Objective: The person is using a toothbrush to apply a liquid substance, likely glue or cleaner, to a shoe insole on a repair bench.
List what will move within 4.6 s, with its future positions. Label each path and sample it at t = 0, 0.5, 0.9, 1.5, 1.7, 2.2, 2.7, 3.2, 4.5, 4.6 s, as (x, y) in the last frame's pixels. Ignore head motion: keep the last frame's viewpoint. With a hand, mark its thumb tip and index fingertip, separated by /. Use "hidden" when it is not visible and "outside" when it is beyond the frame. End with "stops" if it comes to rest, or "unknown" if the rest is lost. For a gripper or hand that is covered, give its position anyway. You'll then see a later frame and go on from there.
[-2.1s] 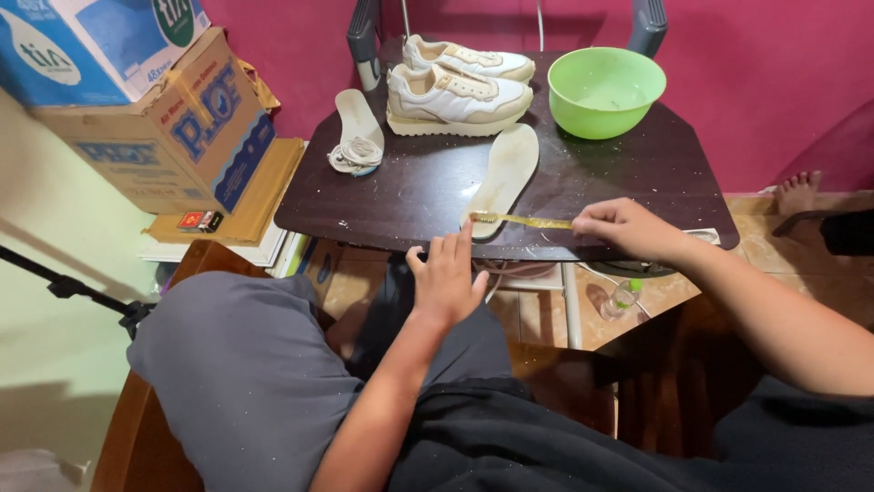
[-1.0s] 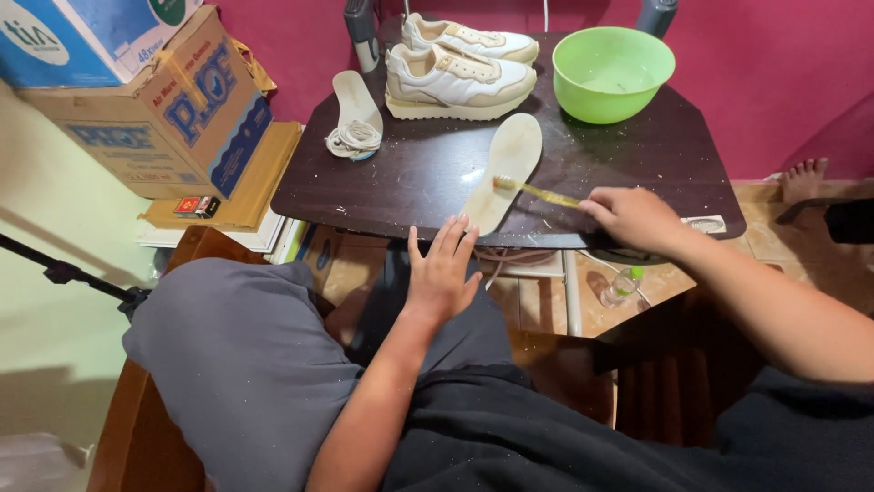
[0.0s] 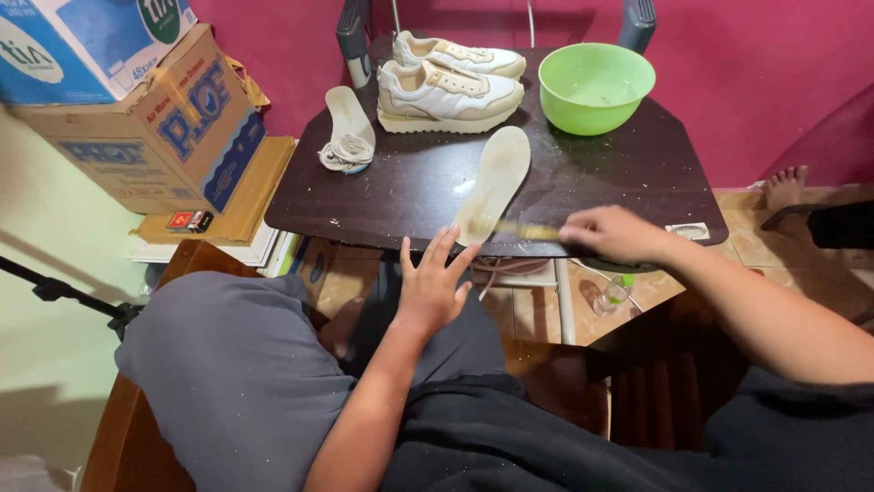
yellow toothbrush: (530, 231) (537, 208) (539, 183) (536, 193) (534, 200) (513, 218) (512, 209) (515, 211) (507, 232) (521, 196)
left hand: (468, 285)/(477, 244) (467, 286)/(477, 245) (464, 270)/(473, 235) (467, 260)/(479, 234) (463, 262)/(462, 234) (462, 262)/(433, 207) (461, 263)/(433, 203) (462, 262)/(434, 205) stops
right hand: (565, 227)/(563, 234) (575, 213)/(578, 220) (585, 192)/(588, 204) (564, 205)/(572, 214) (560, 209)/(568, 220) (538, 229)/(550, 238) (536, 225)/(544, 232) (546, 215)/(555, 227) (545, 225)/(545, 233) (546, 214)/(549, 221)

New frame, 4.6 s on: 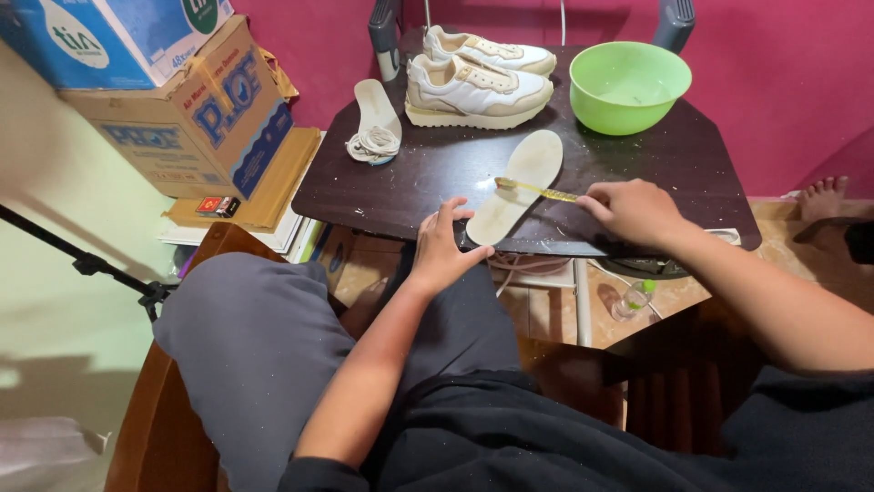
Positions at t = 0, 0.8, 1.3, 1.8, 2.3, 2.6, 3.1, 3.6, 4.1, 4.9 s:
yellow toothbrush: (549, 193) (564, 192) (572, 194) (555, 194) (500, 214) (476, 171) (451, 202) (473, 213) (479, 225) (476, 241)
white shoe insole: (520, 187) (519, 188) (520, 188) (523, 183) (523, 183) (523, 183) (525, 182) (484, 202) (510, 199) (501, 209)
left hand: (489, 255)/(465, 202) (491, 257)/(471, 208) (492, 272)/(483, 210) (500, 262)/(493, 210) (507, 232)/(518, 233) (504, 206)/(512, 211) (422, 221)/(426, 214) (446, 231)/(451, 223) (457, 247)/(458, 238) (446, 252)/(442, 257)
right hand: (574, 211)/(577, 219) (593, 216)/(596, 223) (598, 216)/(603, 219) (585, 214)/(591, 225) (539, 260)/(552, 260) (547, 275)/(543, 252) (513, 274)/(500, 227) (532, 262)/(529, 248) (560, 249)/(544, 232) (565, 252)/(553, 233)

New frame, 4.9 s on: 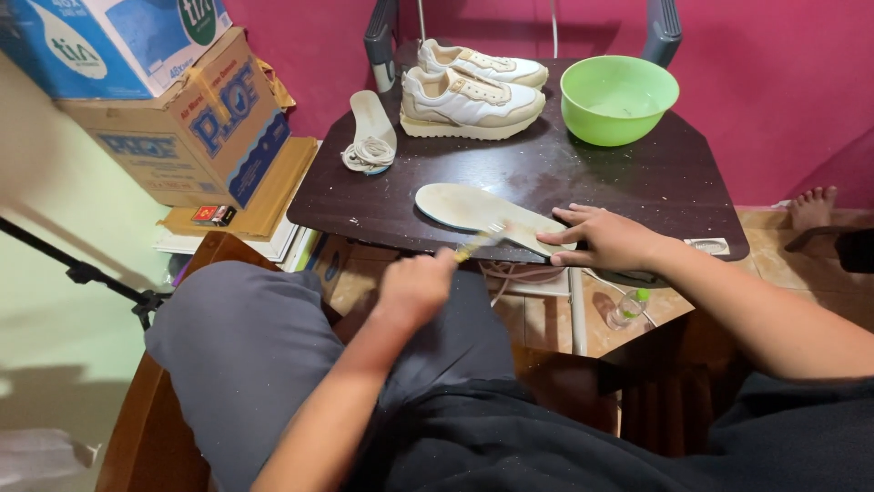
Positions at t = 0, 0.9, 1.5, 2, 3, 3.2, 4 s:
yellow toothbrush: (467, 249) (476, 249) (445, 233) (468, 249) (437, 233) (456, 241) (466, 246)
left hand: (438, 260)/(434, 265) (451, 267)/(449, 259) (436, 256)/(432, 258) (449, 266)/(444, 264) (425, 253)/(424, 249) (438, 258)/(439, 251) (440, 259)/(439, 254)
right hand: (554, 260)/(543, 241) (558, 262)/(543, 239) (561, 263)/(543, 239) (561, 265)/(543, 237) (537, 264)/(529, 244) (539, 266)/(527, 247) (539, 278)/(523, 256)

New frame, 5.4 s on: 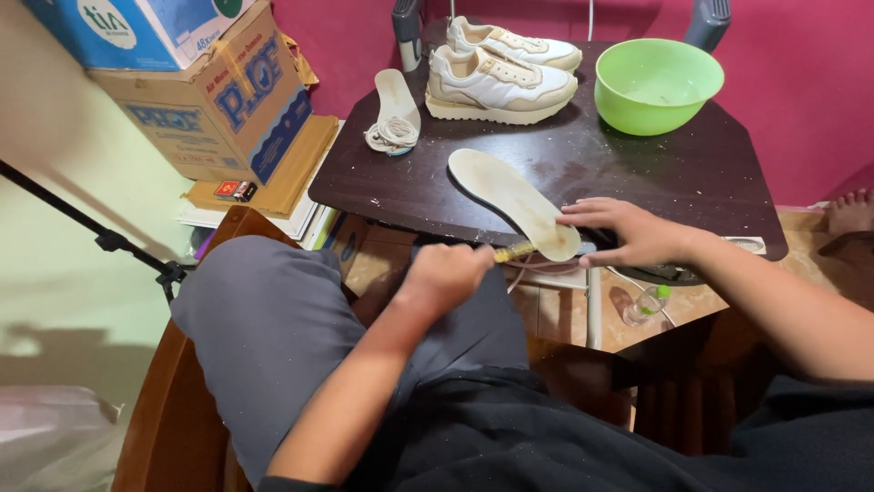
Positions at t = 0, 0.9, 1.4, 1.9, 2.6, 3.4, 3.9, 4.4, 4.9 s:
yellow toothbrush: (511, 251) (489, 234) (485, 234) (448, 215) (490, 230) (458, 214) (457, 215) (489, 228) (457, 215)
left hand: (477, 262)/(479, 257) (464, 245)/(471, 243) (454, 245)/(460, 235) (432, 238)/(435, 226) (456, 247)/(461, 232) (439, 237)/(448, 226) (444, 236)/(444, 229) (458, 239)/(459, 234) (441, 232)/(445, 224)
right hand: (581, 265)/(559, 224) (574, 262)/(557, 223) (562, 251)/(553, 234) (567, 236)/(577, 232) (576, 248)/(570, 225) (583, 243)/(570, 236) (579, 244)/(568, 235) (580, 249)/(570, 239) (591, 244)/(572, 240)

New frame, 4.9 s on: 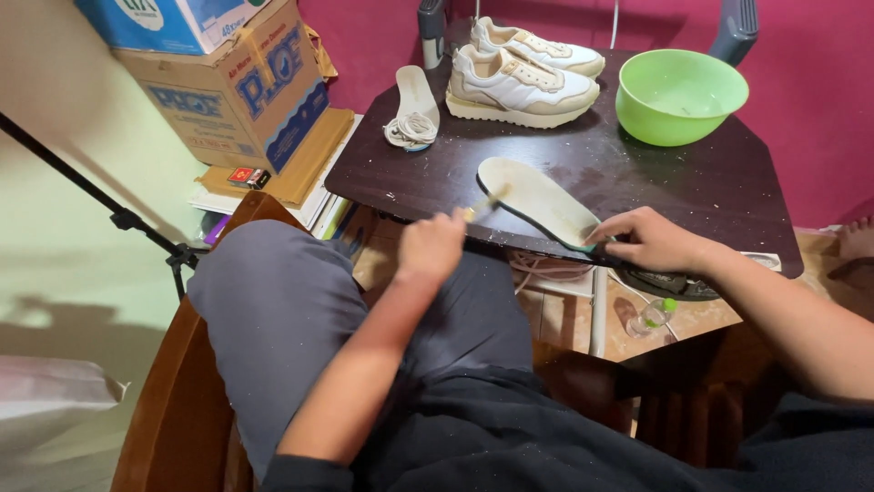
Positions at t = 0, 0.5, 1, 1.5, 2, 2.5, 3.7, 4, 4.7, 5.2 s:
yellow toothbrush: (472, 212) (473, 211) (504, 230) (471, 213) (464, 210) (492, 227) (494, 224) (493, 225) (496, 222) (469, 203)
white shoe insole: (539, 201) (548, 204) (544, 207) (544, 206) (544, 207) (546, 208) (548, 217) (549, 225) (545, 225) (534, 218)
left hand: (456, 228)/(460, 220) (456, 233)/(459, 222) (468, 244)/(476, 231) (453, 235)/(455, 223) (452, 228)/(453, 226) (466, 234)/(466, 234) (474, 235)/(474, 236) (474, 238)/(474, 236) (469, 229)/(475, 225) (458, 226)/(460, 220)
right hand: (606, 249)/(587, 244) (601, 256)/(605, 230) (591, 260)/(603, 256) (587, 257)/(613, 257) (591, 257)/(618, 256) (592, 260)/(617, 257) (611, 269)/(626, 264) (618, 277)/(636, 268) (614, 275)/(625, 265) (598, 258)/(596, 246)

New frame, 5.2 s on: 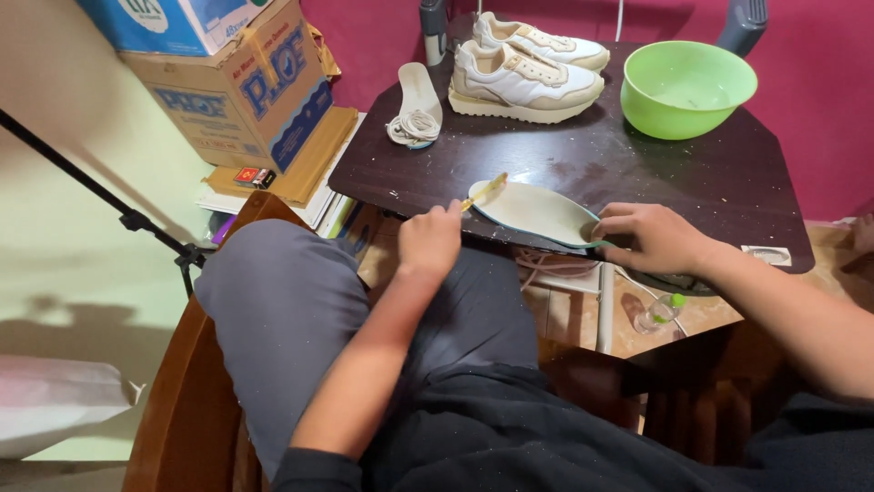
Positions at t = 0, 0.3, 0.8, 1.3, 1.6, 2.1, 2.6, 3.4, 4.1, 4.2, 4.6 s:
yellow toothbrush: (472, 200) (485, 203) (507, 209) (518, 225) (520, 232) (489, 226) (478, 206) (508, 233) (483, 222) (521, 235) (493, 220)
white shoe insole: (538, 215) (539, 212) (538, 216) (537, 215) (536, 214) (536, 215) (535, 215) (535, 216) (545, 201) (546, 195) (543, 203)
left hand: (462, 223)/(464, 217) (472, 222)/(475, 219) (486, 228)/(491, 220) (483, 232)/(487, 226) (492, 237)/(493, 236) (476, 226)/(471, 233) (469, 228)/(463, 232) (488, 243)/(490, 246) (472, 233)/(468, 235) (490, 241)/(489, 243) (483, 232)/(474, 241)

